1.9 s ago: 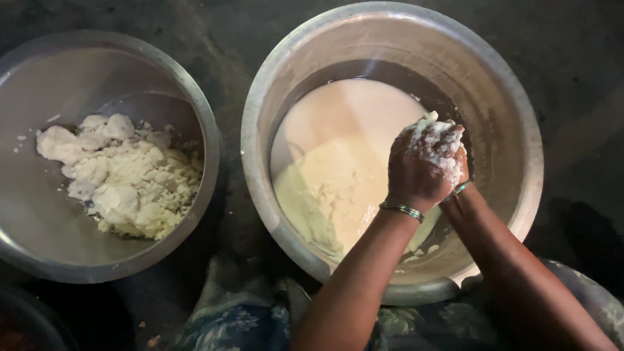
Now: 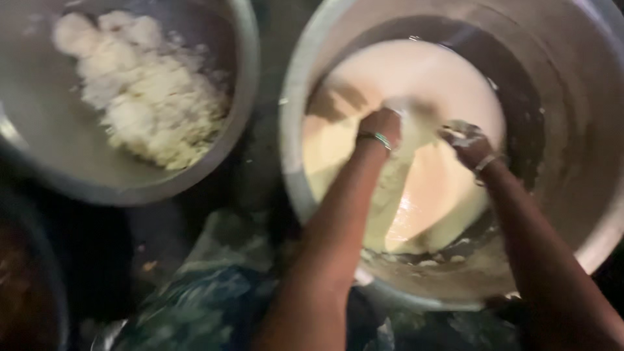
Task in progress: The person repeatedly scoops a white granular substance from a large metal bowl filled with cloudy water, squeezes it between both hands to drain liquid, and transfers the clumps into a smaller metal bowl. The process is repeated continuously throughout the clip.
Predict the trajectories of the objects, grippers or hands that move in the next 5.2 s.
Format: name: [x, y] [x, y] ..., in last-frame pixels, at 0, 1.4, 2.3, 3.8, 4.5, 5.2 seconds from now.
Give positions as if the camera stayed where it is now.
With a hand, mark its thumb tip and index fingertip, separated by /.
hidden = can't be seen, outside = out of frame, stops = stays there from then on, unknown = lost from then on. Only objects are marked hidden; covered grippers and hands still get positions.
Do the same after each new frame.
left hand: [397, 122]/[396, 123] [382, 198]/[368, 180] [422, 133]/[407, 113] [407, 117]/[439, 108] [387, 106]/[437, 102] [396, 112]/[430, 100]
right hand: [439, 150]/[428, 117] [371, 197]/[373, 203] [438, 128]/[412, 125] [465, 134]/[447, 111] [375, 165]/[404, 130] [424, 162]/[433, 126]

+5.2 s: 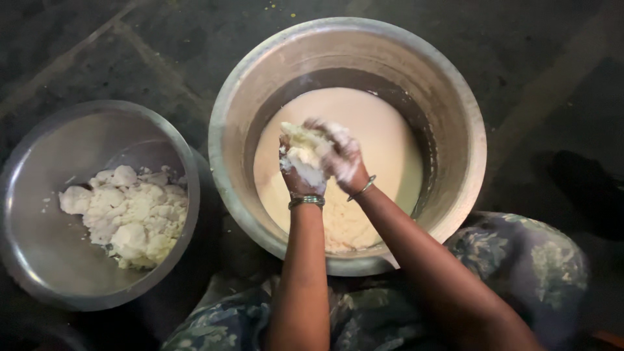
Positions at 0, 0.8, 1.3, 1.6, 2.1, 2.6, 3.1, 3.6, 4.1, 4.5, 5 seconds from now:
white granular clump: [308, 149] [360, 136] [335, 148] [332, 148] [326, 141] [322, 145] [326, 152] [325, 150] [341, 140] [348, 136] [351, 144]
left hand: [284, 130]/[303, 113] [336, 119]/[326, 116] [321, 122]/[325, 114] [319, 129]/[321, 118] [298, 130]/[315, 114] [284, 136]/[310, 121] [309, 135]/[322, 120] [315, 139]/[320, 127] [313, 128]/[318, 113] [354, 123]/[340, 108] [378, 138]/[364, 124]
right hand: [318, 150]/[314, 127] [383, 109]/[348, 110] [343, 128]/[337, 129] [336, 137]/[334, 128] [345, 123]/[341, 110] [305, 170]/[302, 142] [303, 173]/[302, 151] [301, 166]/[301, 148] [372, 106]/[343, 100] [382, 106]/[349, 101] [360, 128]/[336, 129]

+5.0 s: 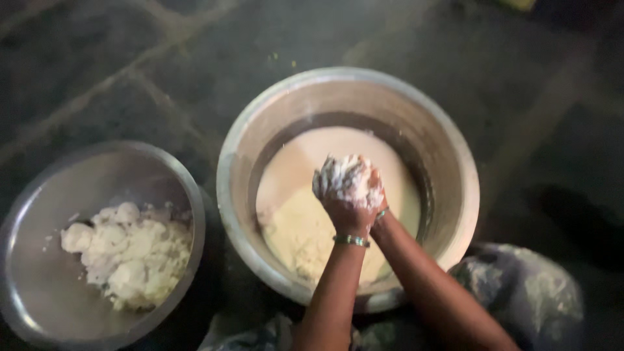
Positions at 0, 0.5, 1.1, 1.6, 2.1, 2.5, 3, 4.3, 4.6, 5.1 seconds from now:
white granular clump: [351, 180] [350, 183] [348, 186] [347, 186] [327, 179] [315, 186] [318, 180] [323, 197] [317, 185] [333, 175]
left hand: [376, 174]/[363, 161] [377, 179]/[365, 168] [371, 178]/[363, 170] [371, 183]/[362, 171] [303, 170]/[307, 158] [285, 174]/[306, 163] [286, 170]/[316, 151] [316, 181]/[323, 171] [304, 173]/[314, 162] [313, 163]/[320, 155]
right hand: [358, 165]/[335, 166] [347, 175]/[333, 181] [353, 172]/[337, 177] [352, 171]/[335, 175] [346, 155]/[331, 165] [322, 171]/[323, 169] [308, 196]/[302, 174] [306, 207]/[307, 194] [304, 197]/[300, 184] [353, 158]/[327, 159]

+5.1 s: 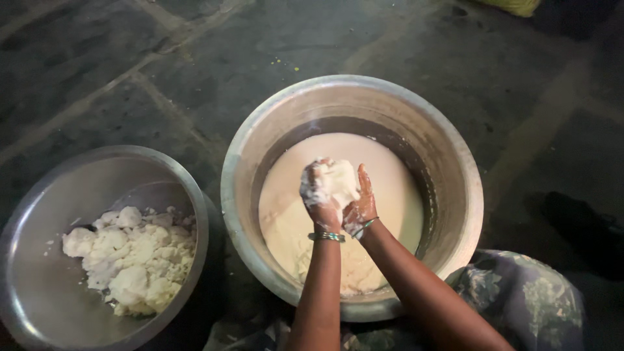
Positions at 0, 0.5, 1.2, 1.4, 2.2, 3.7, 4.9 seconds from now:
white granular clump: [336, 181] [355, 176] [359, 188] [357, 190] [359, 174] [369, 176] [368, 167]
left hand: [317, 169]/[324, 162] [385, 171]/[363, 157] [381, 182]/[374, 174] [379, 186]/[374, 176] [382, 175]/[359, 147] [342, 234]/[329, 214] [339, 149]/[349, 138]
right hand: [356, 165]/[331, 165] [372, 157]/[352, 159] [369, 169]/[353, 170] [367, 171]/[352, 173] [363, 161]/[352, 161] [386, 155]/[369, 151] [396, 138]/[371, 127]

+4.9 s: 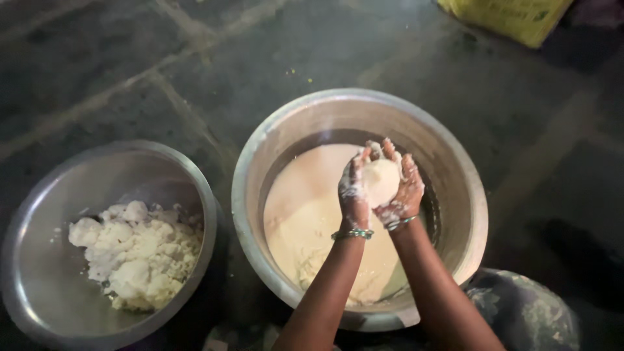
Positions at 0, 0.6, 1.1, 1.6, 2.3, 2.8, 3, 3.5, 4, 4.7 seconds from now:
white granular clump: [380, 181] [389, 185] [374, 198] [372, 201] [374, 201] [371, 202] [365, 198] [334, 194] [342, 180] [338, 197]
left hand: [354, 161]/[363, 152] [416, 188]/[409, 172] [396, 193]/[392, 184] [392, 199]/[390, 187] [394, 201]/[393, 187] [392, 204]/[390, 188] [382, 199]/[381, 186] [313, 177]/[332, 173] [318, 162]/[339, 156] [320, 169]/[349, 161]
right hand: [411, 155]/[386, 143] [407, 167]/[388, 159] [392, 180]/[376, 173] [380, 182]/[373, 182] [379, 182]/[374, 183] [376, 185]/[371, 185] [373, 183]/[366, 183] [349, 196]/[345, 184] [350, 174]/[360, 156] [319, 211]/[319, 185]

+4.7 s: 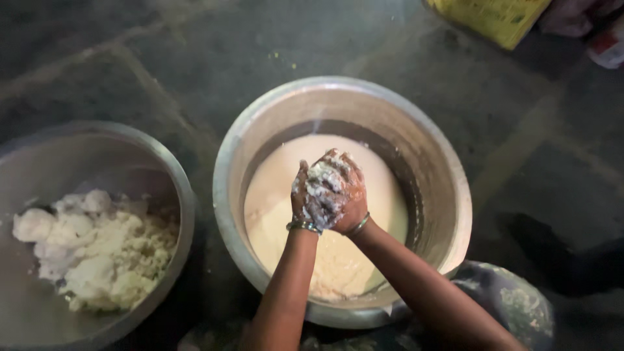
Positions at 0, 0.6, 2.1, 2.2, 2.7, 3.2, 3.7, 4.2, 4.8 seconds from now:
white granular clump: [325, 189] [340, 196] [368, 173] [371, 176] [373, 181] [368, 188] [361, 192] [355, 188] [350, 185]
left hand: [306, 160]/[336, 152] [346, 189]/[348, 176] [396, 169]/[369, 139] [400, 176]/[378, 147] [392, 180]/[392, 161] [388, 185]/[388, 167] [381, 189]/[382, 171] [378, 186]/[378, 168] [369, 182]/[366, 161]
right hand: [306, 204]/[307, 176] [323, 202]/[325, 190] [385, 151]/[368, 144] [387, 156]/[372, 149] [384, 166]/[372, 159] [377, 174]/[366, 167] [367, 179]/[358, 172] [362, 176]/[354, 169] [354, 175]/[347, 166]

